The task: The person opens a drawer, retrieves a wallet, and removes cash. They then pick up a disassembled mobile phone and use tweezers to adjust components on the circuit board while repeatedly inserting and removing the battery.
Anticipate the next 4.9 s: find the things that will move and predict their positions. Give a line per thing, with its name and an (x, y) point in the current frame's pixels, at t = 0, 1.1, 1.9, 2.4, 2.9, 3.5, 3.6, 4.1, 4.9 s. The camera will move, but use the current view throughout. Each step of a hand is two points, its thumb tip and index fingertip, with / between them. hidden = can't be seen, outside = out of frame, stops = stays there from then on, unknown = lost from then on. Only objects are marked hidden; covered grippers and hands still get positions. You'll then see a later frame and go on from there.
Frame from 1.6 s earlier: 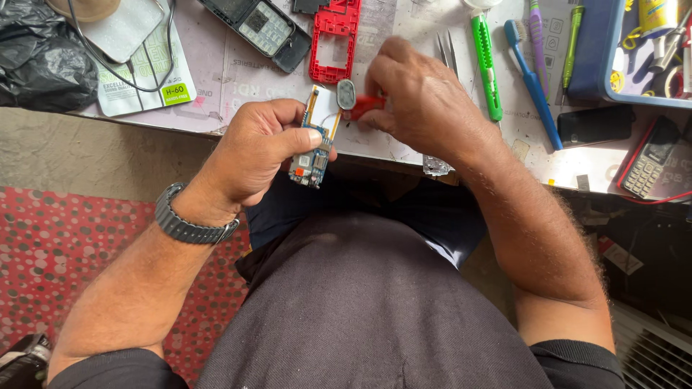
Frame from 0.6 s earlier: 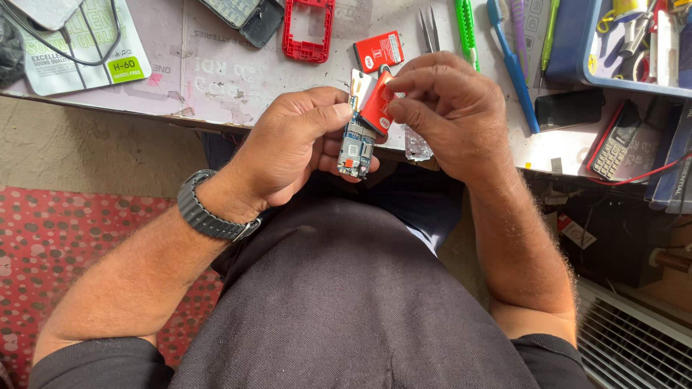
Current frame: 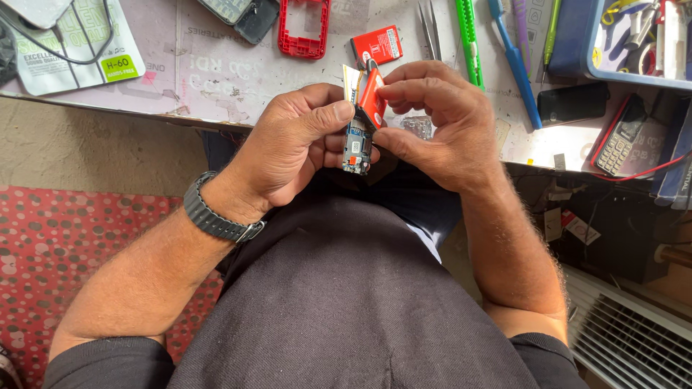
phone circuit board with screen: (357, 128) (358, 131) (355, 142) (353, 141) (354, 141) (355, 144) (355, 145) (357, 145) (360, 142)
red phone battery: (372, 99) (375, 107) (370, 113) (364, 113) (364, 114) (366, 114) (366, 115) (369, 113) (373, 113)
right hand: (377, 138)/(385, 94) (375, 146)/(386, 104) (380, 149)/(379, 110) (378, 133)/(374, 108) (377, 135)/(374, 110) (378, 137)/(374, 111) (378, 138)/(374, 112) (373, 159)/(380, 116) (377, 150)/(401, 111)

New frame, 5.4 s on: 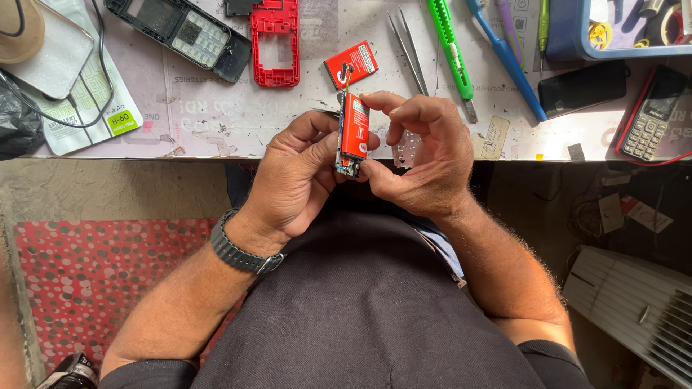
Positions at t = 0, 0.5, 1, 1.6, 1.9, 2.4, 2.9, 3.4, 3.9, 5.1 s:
phone circuit board with screen: (345, 157) (359, 134) (364, 109) (365, 97) (359, 99) (353, 105) (354, 108) (327, 91) (320, 88) (323, 82)
red phone battery: (356, 126) (368, 116) (371, 94) (375, 88) hidden hidden hidden hidden hidden hidden
metal tweezers: (413, 57) (413, 57) (413, 57) (413, 57) (413, 57) (413, 57) (413, 57) (413, 57) (420, 130) (414, 126)
left hand: (333, 134)/(347, 129) (345, 124)/(356, 122) (347, 111)/(353, 116) (351, 106)/(341, 111) (360, 118)/(339, 118) (362, 125)/(338, 127) (359, 123)/(337, 129) (334, 107)/(312, 111) (326, 103)/(303, 110) (330, 97)/(304, 103)
right hand: (366, 165)/(400, 114) (369, 155)/(420, 106) (366, 143)/(420, 88) (365, 142)/(410, 89) (394, 148)/(383, 99) (374, 136)/(369, 124) (372, 132)/(370, 127) (420, 74)/(426, 46) (438, 105)/(431, 77) (380, 125)/(387, 104)

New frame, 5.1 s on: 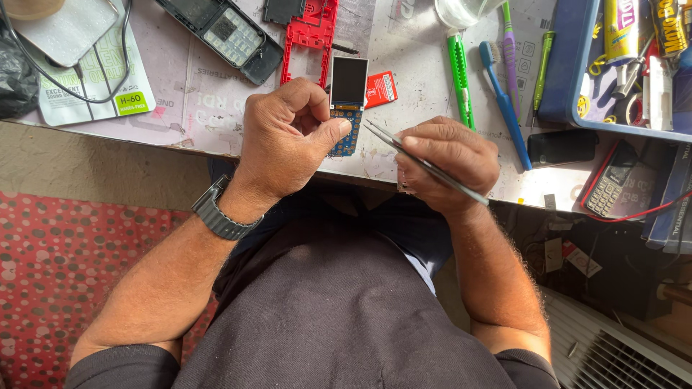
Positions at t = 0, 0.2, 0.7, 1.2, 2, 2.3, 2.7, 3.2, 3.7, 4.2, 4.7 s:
metal tweezers: (426, 163) (422, 170) (416, 167) (415, 165) stops
right hand: (393, 155)/(405, 140) (387, 157)/(402, 147) (383, 149)/(401, 148) (381, 150)/(399, 147) stops

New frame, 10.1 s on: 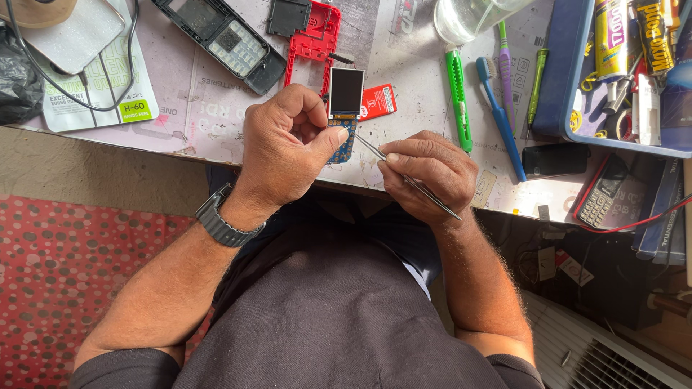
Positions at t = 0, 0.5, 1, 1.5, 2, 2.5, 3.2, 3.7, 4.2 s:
phone circuit board with screen: (344, 116) (343, 115) (338, 115) (342, 110) (338, 110) (335, 111) (334, 110) (360, 105) (330, 123)
metal tweezers: (409, 177) (408, 178) (429, 108) stops
right hand: (374, 160)/(394, 162) (380, 161)/(398, 159) (435, 126)/(432, 112) (349, 130)/(337, 130) (345, 133)/(333, 131) (343, 134)/(332, 134) (344, 131)/(334, 133) (370, 128)/(358, 130) (335, 173)/(340, 134)

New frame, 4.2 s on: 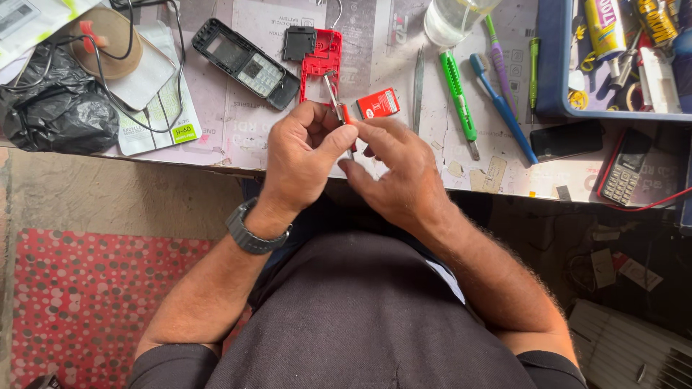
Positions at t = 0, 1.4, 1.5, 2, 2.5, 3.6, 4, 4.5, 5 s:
phone circuit board with screen: (341, 117) (344, 156) (345, 157) (340, 177) (341, 179) (340, 178) (334, 176) (336, 178) (341, 179)
red phone battery: (346, 115) (349, 136) (350, 137) (348, 152) stops
left hand: (353, 126)/(346, 127) (330, 128)/(346, 135) (330, 131)/(347, 135) (329, 145)/(344, 149) (328, 143)/(345, 148) (326, 143)/(344, 141) (319, 142)/(339, 142) (324, 146)/(340, 142) (329, 147)/(341, 143)
right hand: (349, 161)/(350, 125) (368, 163)/(359, 135) (368, 164)/(359, 136) (366, 179)/(359, 153) (360, 173)/(357, 152) (358, 173)/(355, 150) (359, 177)/(355, 147) (358, 178)/(354, 150) (359, 189)/(355, 149)

